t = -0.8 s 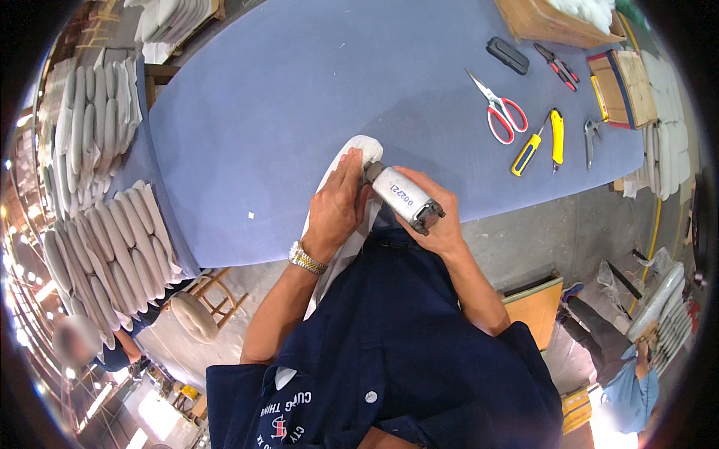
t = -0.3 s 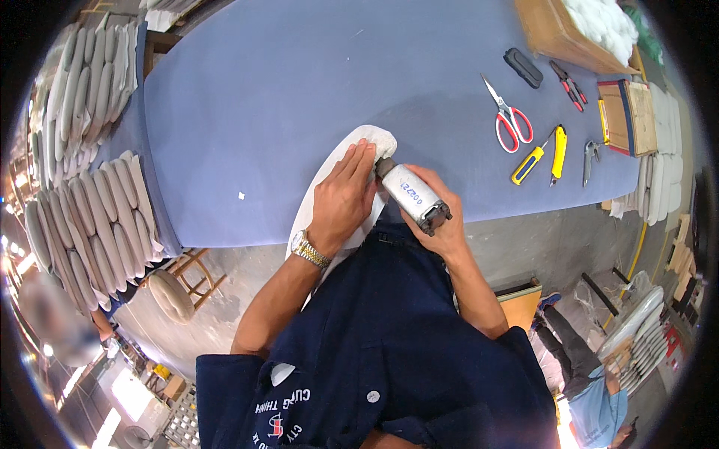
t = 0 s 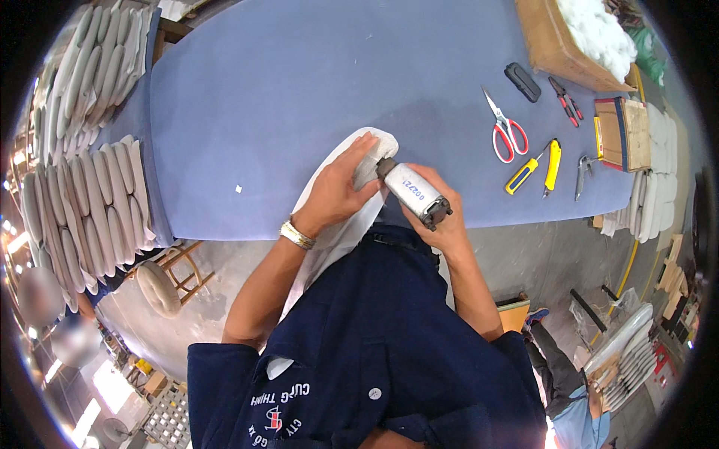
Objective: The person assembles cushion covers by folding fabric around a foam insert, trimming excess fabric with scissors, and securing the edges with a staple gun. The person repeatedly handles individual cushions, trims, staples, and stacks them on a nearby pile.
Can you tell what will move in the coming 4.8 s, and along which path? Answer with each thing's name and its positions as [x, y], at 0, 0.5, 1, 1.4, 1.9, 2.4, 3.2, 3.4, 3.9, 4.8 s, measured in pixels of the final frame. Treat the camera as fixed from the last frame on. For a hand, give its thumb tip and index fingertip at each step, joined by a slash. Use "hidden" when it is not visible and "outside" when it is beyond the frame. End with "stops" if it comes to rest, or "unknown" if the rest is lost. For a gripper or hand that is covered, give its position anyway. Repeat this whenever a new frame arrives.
grey fabric-covered cushion: [337, 219] [346, 210] [341, 201] [208, 191] [209, 184] [229, 148] [210, 241] [208, 247] [213, 242] [217, 238]
silver pneumatic staple gun: [415, 193] [432, 197] [445, 176] [438, 181] stops
yellow-handled screwdriver: [526, 171] [526, 171] [526, 171] [526, 171] [535, 157] [492, 189] [228, 279] [228, 289] [230, 287] [236, 286]
left hand: [376, 182]/[373, 136] [369, 188]/[365, 145] [344, 185]/[327, 147] [155, 213]/[107, 206] [140, 164]/[106, 130] [139, 120]/[131, 100] [147, 260]/[145, 241] [150, 268]/[145, 248] [151, 268]/[149, 250] [157, 266]/[153, 249]
right hand: [402, 204]/[407, 167] [421, 208]/[434, 171] [418, 172]/[422, 155] [508, 168]/[528, 161] [522, 163]/[536, 152] [487, 174]/[490, 152] [255, 276]/[257, 251] [255, 283]/[255, 257] [259, 285]/[257, 258] [265, 290]/[259, 257]

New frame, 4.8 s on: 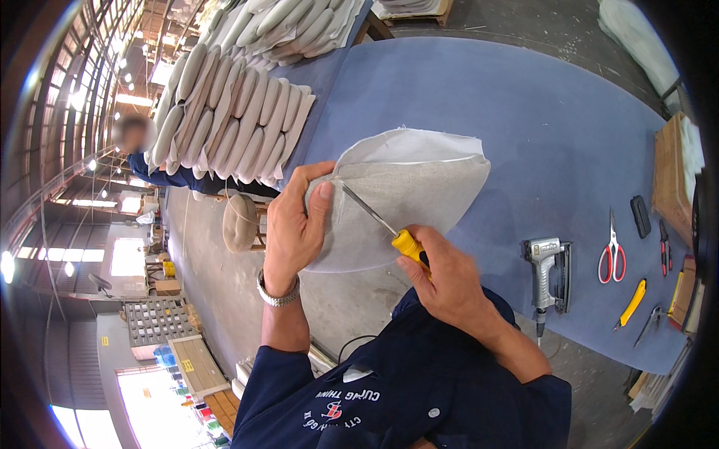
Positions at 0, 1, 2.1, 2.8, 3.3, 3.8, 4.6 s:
grey fabric-covered cushion: [393, 199] [401, 203] [398, 183] [412, 173] [415, 180] [419, 192] [424, 159]
yellow-handled screwdriver: [399, 237] [419, 252] [577, 261] stops
left hand: [330, 182]/[328, 170] [342, 216]/[336, 185] [343, 139]/[351, 103] [370, 131]/[361, 114] [377, 150]/[360, 129] [391, 170]/[365, 143] [443, 198]/[400, 146]
right hand: [399, 262]/[409, 236] [419, 262]/[422, 235] [405, 184]/[395, 122] [374, 150]/[383, 137] [365, 164]/[400, 151] [369, 184]/[402, 151] [416, 145]/[438, 145]

